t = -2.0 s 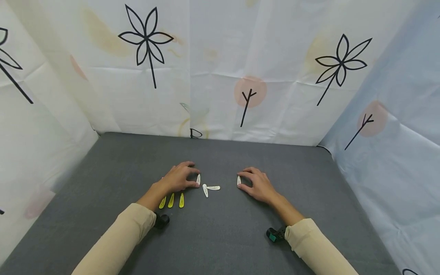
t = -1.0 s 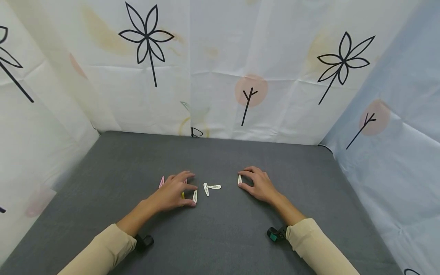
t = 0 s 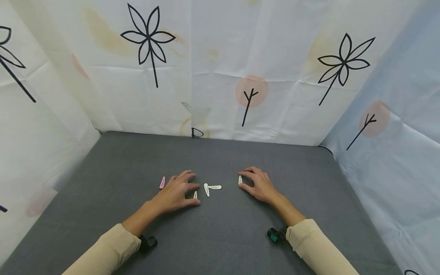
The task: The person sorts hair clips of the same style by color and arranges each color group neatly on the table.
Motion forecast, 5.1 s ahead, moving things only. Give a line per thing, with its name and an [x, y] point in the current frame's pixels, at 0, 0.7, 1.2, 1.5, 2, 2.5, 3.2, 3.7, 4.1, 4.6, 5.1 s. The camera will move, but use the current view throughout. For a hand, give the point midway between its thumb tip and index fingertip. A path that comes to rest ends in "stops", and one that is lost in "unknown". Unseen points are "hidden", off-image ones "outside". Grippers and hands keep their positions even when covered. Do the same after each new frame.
white hair clip: [207, 190] [207, 190] [205, 193] [205, 199] [209, 201] [210, 201] [210, 201] [210, 201] [211, 200] [211, 200] [205, 200]
left hand: [198, 196] [208, 192] [205, 196] [205, 201] [208, 203] [205, 196] [206, 200] [209, 203] [209, 203] [212, 202] [205, 201]

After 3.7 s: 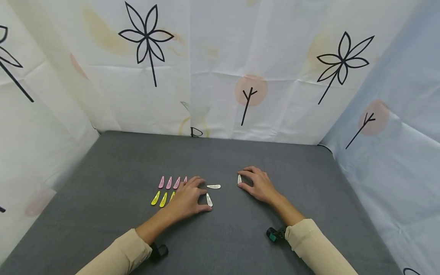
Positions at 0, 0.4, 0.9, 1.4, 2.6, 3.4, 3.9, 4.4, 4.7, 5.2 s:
left hand: [208, 202] [208, 203] [211, 201] [205, 201] [208, 198] [211, 191] [212, 189] [214, 187] [215, 188] [214, 194]

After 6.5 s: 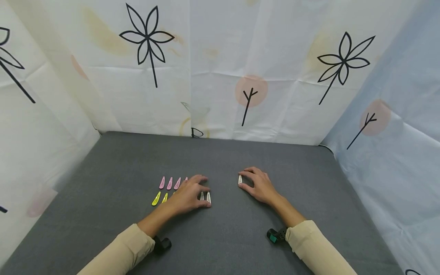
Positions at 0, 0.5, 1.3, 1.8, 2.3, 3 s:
white hair clip: [240, 180] [240, 180] [240, 181] [226, 192] [216, 197] [215, 197]
right hand: [238, 180] [238, 180] [237, 182] [223, 193] [213, 199] [212, 199]

